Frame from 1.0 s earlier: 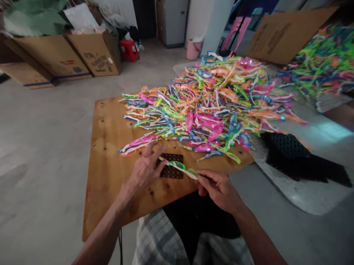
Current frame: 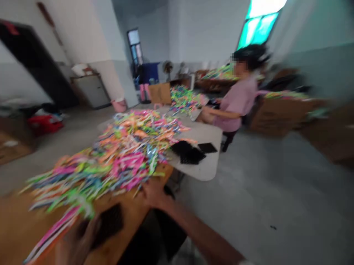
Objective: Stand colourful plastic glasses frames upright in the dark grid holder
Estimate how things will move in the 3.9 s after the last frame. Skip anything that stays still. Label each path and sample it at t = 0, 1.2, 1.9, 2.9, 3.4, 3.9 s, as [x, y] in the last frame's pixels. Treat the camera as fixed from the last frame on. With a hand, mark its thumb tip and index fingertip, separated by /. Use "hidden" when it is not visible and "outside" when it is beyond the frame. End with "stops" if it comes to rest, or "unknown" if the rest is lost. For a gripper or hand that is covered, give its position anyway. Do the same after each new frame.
green glasses frame: hidden [71, 217] [64, 215] hidden hidden [61, 217]

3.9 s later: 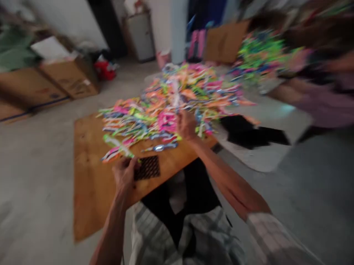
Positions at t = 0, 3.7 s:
green glasses frame: [118, 146] [135, 140]
blue glasses frame: [176, 99] [159, 145]
left hand: [134, 160]/[134, 166] [151, 153]/[149, 159]
right hand: [175, 118]/[175, 121] [157, 158]/[158, 159]

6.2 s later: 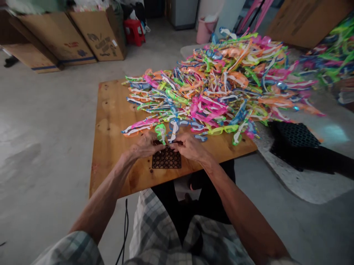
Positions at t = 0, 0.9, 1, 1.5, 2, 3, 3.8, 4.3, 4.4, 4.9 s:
pink glasses frame: [139, 125] [139, 125] [139, 125] [139, 125] [139, 125] hidden [124, 155] [127, 147] [124, 150] [123, 145]
blue glasses frame: [199, 138] [199, 138] [199, 138] [199, 138] [199, 138] [180, 137] [188, 146] [184, 152] [185, 152] [186, 164]
left hand: [165, 147]/[163, 147] [164, 146]/[158, 147] [164, 147]/[157, 147] [164, 147]/[156, 148] [165, 146]/[163, 147] unknown
right hand: [170, 145]/[169, 149] [172, 146]/[171, 150] [172, 146]/[173, 151] [171, 146]/[174, 151] [170, 146]/[173, 152] [185, 146]/[183, 141] [187, 156]/[184, 147] [188, 143]/[179, 135] [188, 144]/[179, 137] [196, 152]/[188, 150]

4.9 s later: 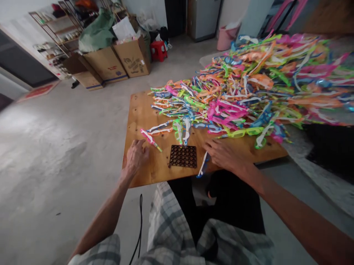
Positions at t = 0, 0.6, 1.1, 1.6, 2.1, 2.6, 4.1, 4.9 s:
pink glasses frame: [150, 139] [149, 138] [141, 140] [159, 133] [170, 134] [177, 134] [180, 134] [180, 134]
blue glasses frame: [203, 163] [222, 153] [221, 150] [213, 150] [201, 153] [196, 144] [187, 145] [191, 156]
left hand: [148, 146]/[149, 143] [154, 145]/[151, 152] [157, 154]/[155, 152] [178, 148]/[177, 147] [182, 149]/[182, 148] [183, 151]/[184, 150] [181, 151]/[182, 152] [181, 152]/[180, 154]
right hand: [214, 152]/[205, 150] [213, 152]/[209, 145] [205, 148]/[204, 145] [193, 149]/[192, 145] [190, 151]/[185, 147] [188, 149]/[187, 147] [186, 150]/[183, 150] [191, 155]/[188, 151]

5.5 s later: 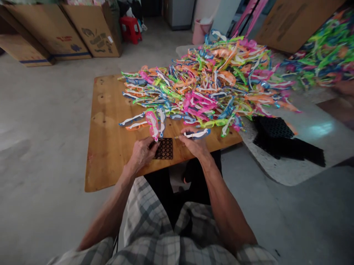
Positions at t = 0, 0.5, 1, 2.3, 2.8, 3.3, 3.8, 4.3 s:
blue glasses frame: [196, 134] [186, 125] [174, 130] [161, 129] [166, 127] stops
orange glasses frame: [137, 125] [137, 125] [137, 125] [137, 125] [137, 125] [133, 134] [127, 138] [121, 140]
yellow-green glasses frame: [213, 123] [213, 123] [213, 123] [213, 123] [213, 123] [206, 127] [201, 131] [199, 130]
left hand: [157, 144]/[155, 147] [158, 144]/[157, 145] [157, 144]/[159, 144] [156, 145]/[156, 148] [137, 136]/[135, 129] [120, 138]/[123, 137] [132, 135]/[123, 145] [125, 142]/[119, 147]
right hand: [180, 136]/[181, 135] [172, 134]/[173, 136] [162, 140]/[163, 142] [162, 141]/[164, 148] [187, 133]/[186, 127] [188, 144]/[188, 139] [190, 145]/[194, 144] [198, 151]/[197, 146]

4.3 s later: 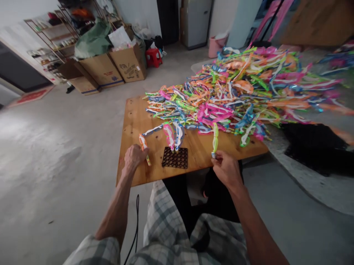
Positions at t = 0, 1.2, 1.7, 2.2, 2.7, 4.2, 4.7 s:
orange glasses frame: [144, 147] [146, 128] [149, 137] [158, 141] [164, 139] [169, 140] [170, 141]
yellow-green glasses frame: [215, 139] [208, 139] [210, 151] [197, 158] [184, 161] [196, 146] [198, 145]
left hand: [147, 149]/[143, 153] [162, 144]/[161, 144] [166, 152]/[164, 152] [172, 155]/[171, 153] [173, 155]/[174, 154] stops
right hand: [215, 160]/[213, 155] [188, 145]/[190, 145] [187, 152]/[189, 150] [181, 155]/[180, 152] [182, 160]/[176, 154] [178, 152]/[181, 154] [179, 153]/[184, 158]

